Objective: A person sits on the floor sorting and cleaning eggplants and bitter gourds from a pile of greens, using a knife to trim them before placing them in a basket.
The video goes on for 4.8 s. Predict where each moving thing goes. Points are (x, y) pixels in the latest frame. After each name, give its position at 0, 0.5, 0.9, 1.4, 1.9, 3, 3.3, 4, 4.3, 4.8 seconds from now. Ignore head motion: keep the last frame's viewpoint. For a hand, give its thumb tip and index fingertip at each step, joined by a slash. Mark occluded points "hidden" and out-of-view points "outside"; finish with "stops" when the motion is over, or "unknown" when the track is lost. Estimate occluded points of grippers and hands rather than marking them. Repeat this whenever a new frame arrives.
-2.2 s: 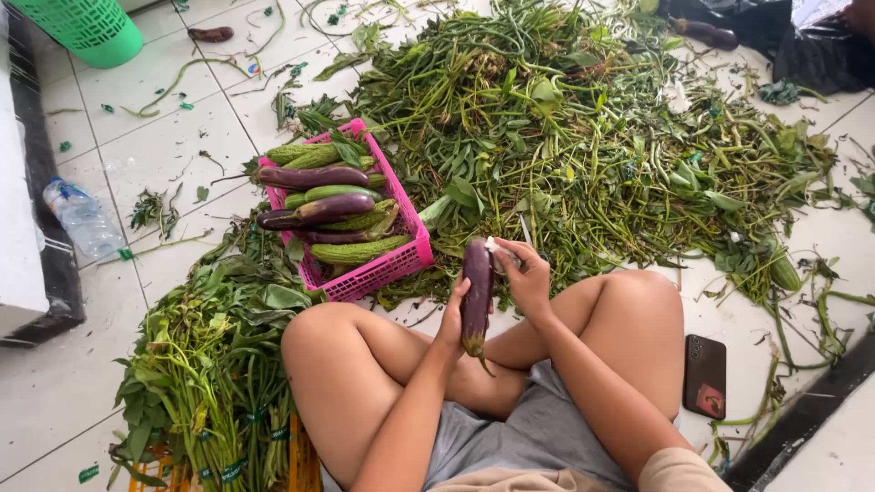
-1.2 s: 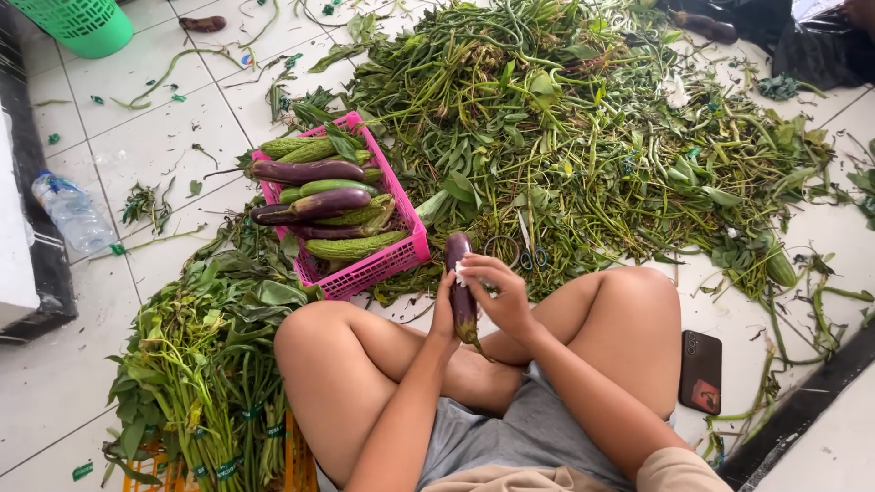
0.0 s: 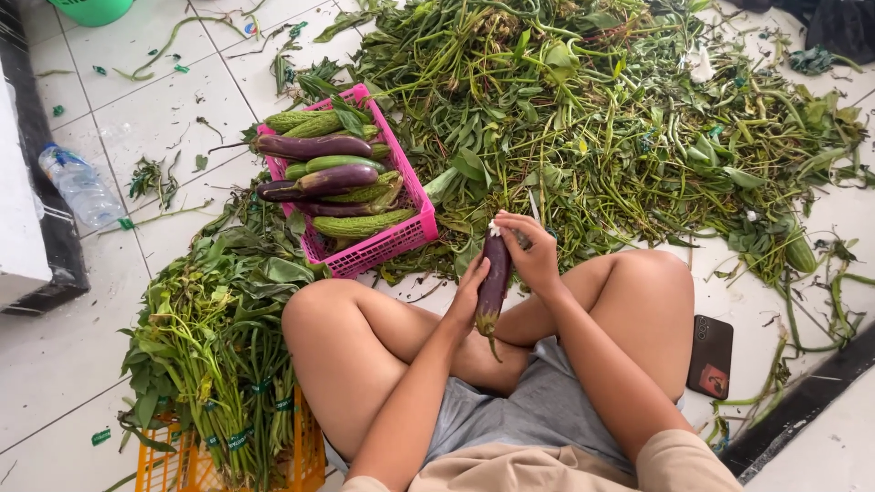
purple eggplant: (492, 279) (480, 268) (476, 265) (480, 269) (458, 252) (453, 249) (460, 255) (465, 257) (494, 274) (472, 259)
crumpled white tissue: (495, 230) (482, 242) (475, 249) (490, 233) (454, 271) (451, 270) (463, 244) (485, 251) (518, 220) (498, 243)
left hand: (488, 258)/(492, 247) (467, 255)/(481, 257) (470, 254)/(478, 250) (465, 255)/(478, 247) (435, 241)/(464, 250) (458, 257)/(478, 263) (465, 258)/(480, 260) (446, 250)/(454, 258) (477, 261)/(490, 275) (455, 248)/(471, 259)
right hand: (502, 228)/(495, 223) (491, 248)/(479, 240) (486, 258)/(472, 251) (498, 241)/(484, 237) (470, 280)/(455, 278) (491, 248)/(480, 234) (503, 243)/(500, 225) (484, 250)/(485, 240) (524, 232)/(525, 225) (501, 246)/(503, 235)

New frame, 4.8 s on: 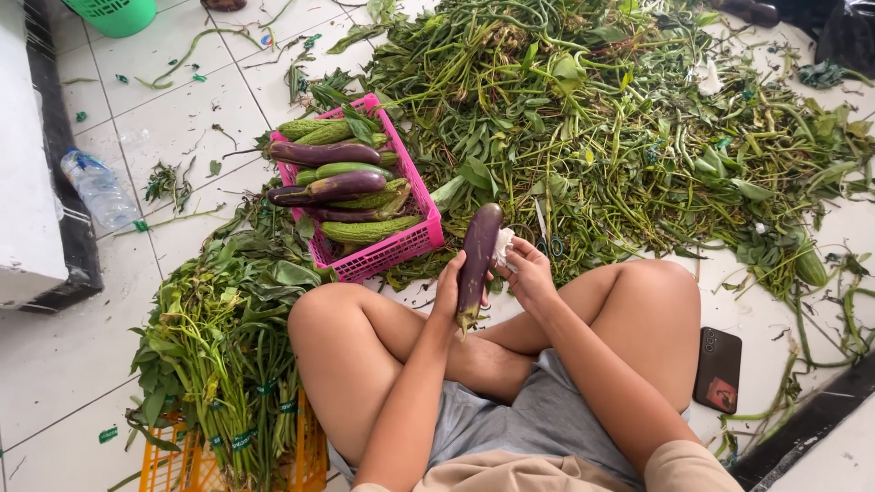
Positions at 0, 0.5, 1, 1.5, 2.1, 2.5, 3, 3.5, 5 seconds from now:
purple eggplant: (477, 262) (481, 271) (481, 212) (462, 194) (455, 205) stops
green bitter gourd: (369, 230) (369, 230) (369, 230) (369, 230) (369, 230) (369, 230) (390, 222) (392, 207) (484, 256)
crumpled white tissue: (503, 247) (483, 246) (517, 221) (550, 203) (524, 213) (521, 218) (508, 231) (520, 228) (491, 228)
left hand: (461, 252)/(476, 262) (468, 254)/(470, 271) (487, 212)/(471, 213) (489, 198)/(453, 195) (391, 205)/(381, 205) (377, 234)/(356, 206) (397, 226)/(362, 209) (398, 216)/(371, 197) (480, 242)/(480, 242)
right hand: (506, 250)/(508, 240) (497, 256)/(478, 248) (530, 229)/(519, 219) (559, 213)/(556, 202) (533, 221)/(529, 212) (530, 225)/(525, 218) (519, 236)/(513, 230) (530, 225)/(520, 216) (502, 247)/(494, 224)

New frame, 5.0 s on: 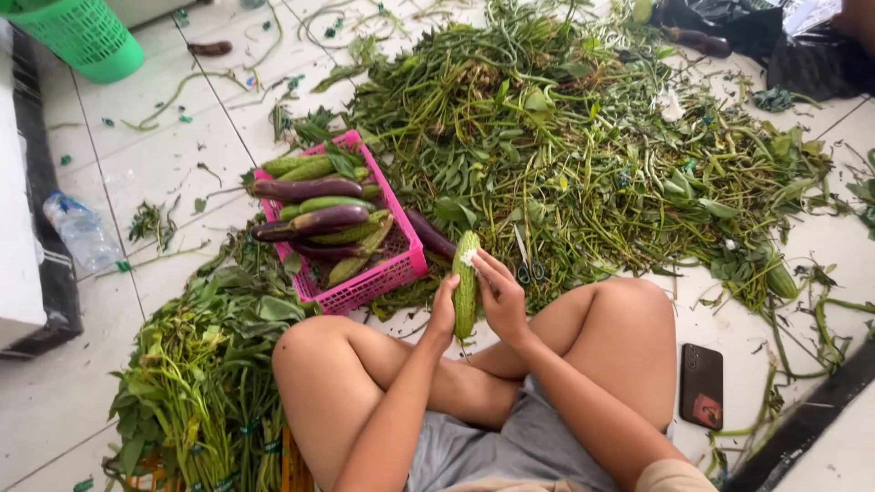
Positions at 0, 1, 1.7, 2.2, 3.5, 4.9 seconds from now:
left hand: (460, 272)/(461, 271) (458, 272)/(465, 278) (459, 270)/(470, 280) (447, 270)/(459, 276) (455, 271)/(472, 285) (448, 270)/(468, 290)
right hand: (480, 277)/(471, 255) (486, 278)/(472, 264) (489, 269)/(478, 258) (475, 285)/(464, 277) (482, 275)/(478, 258) (477, 280)/(478, 243)

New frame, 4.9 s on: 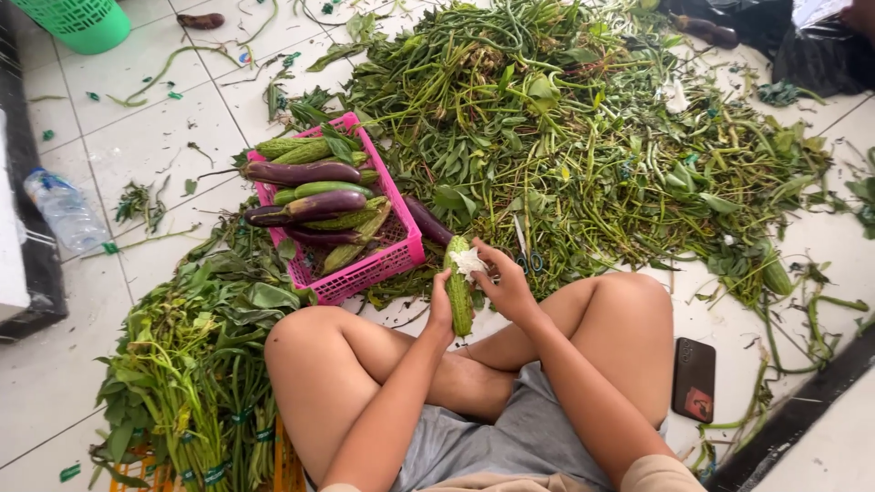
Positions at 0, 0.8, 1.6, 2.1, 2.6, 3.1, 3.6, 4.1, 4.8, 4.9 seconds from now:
left hand: (444, 263)/(463, 284) (445, 261)/(461, 282) (444, 260)/(461, 282) (447, 261)/(461, 278) (444, 260)/(457, 279) (443, 261)/(458, 279) (461, 267)/(467, 278) stops
right hand: (473, 273)/(474, 236) (470, 271)/(470, 245) (469, 270)/(461, 255) (471, 272)/(458, 259) (472, 277)/(457, 259) (472, 277)/(457, 259) (483, 266)/(471, 248) stops

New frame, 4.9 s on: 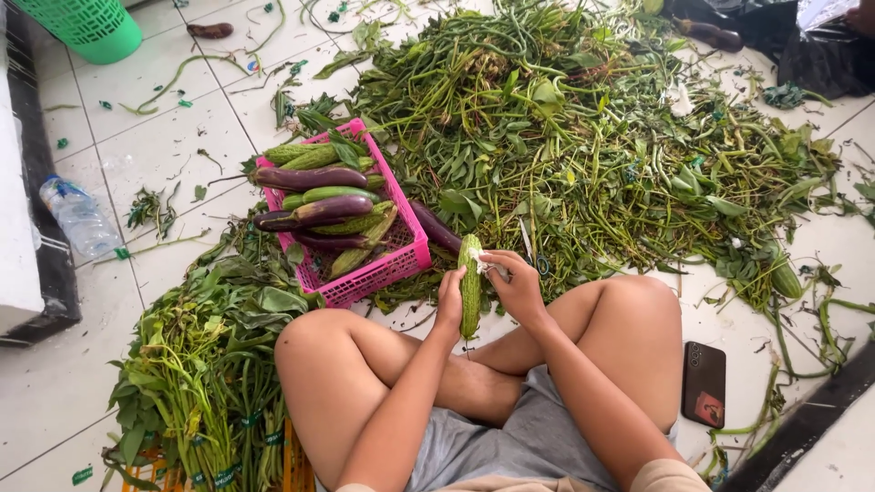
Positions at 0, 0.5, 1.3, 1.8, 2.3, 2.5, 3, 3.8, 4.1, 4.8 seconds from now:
crumpled white tissue: (479, 258) (483, 254) (490, 251) (483, 256) (475, 265) (476, 265) (479, 265) (473, 269) (466, 264) (498, 254)
left hand: (464, 266)/(470, 277) (470, 266)/(476, 274) (476, 261)/(472, 268) (464, 262)/(473, 272) (453, 261)/(475, 270) (454, 256)/(464, 264) (452, 263)/(471, 268) (443, 268)/(449, 265) (441, 258)/(450, 256) (478, 257)/(467, 260)
right hand: (491, 268)/(479, 255) (496, 265)/(483, 252) (492, 260)/(487, 247) (486, 263)/(485, 244) (478, 270)/(475, 255) (480, 270)/(472, 253) (485, 270)/(478, 253) (458, 277)/(472, 264) (468, 267)/(469, 262) (502, 259)/(501, 247)

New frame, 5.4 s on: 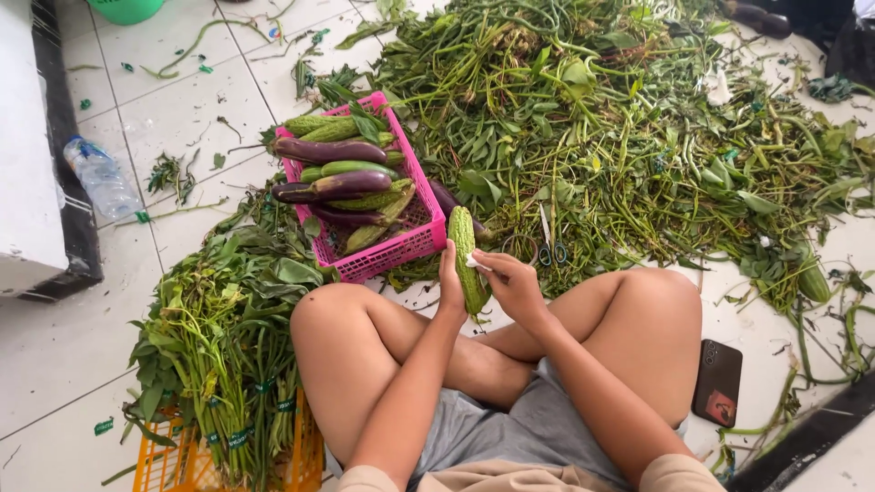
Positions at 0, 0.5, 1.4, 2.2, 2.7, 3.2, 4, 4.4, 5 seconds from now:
green bitter gourd: (466, 260) (480, 259) (478, 256) (472, 250) (453, 239) (477, 242) (476, 244) (471, 245) (469, 248)
crumpled white tissue: (473, 261) (497, 245) (491, 256) (496, 251) (480, 278) (497, 261) (490, 259) stops
left hand: (448, 237)/(460, 249) (475, 244)/(482, 247) (474, 242)/(478, 238) (467, 241)/(469, 234) (454, 231)/(443, 229) (474, 240)/(471, 231) (474, 243)/(470, 241) stops
right hand: (481, 268)/(474, 254) (501, 253)/(499, 242) (492, 263)/(493, 255) (501, 259)/(502, 250) (485, 287)/(486, 279) (498, 270)/(502, 262) (494, 267)/(496, 259) stops

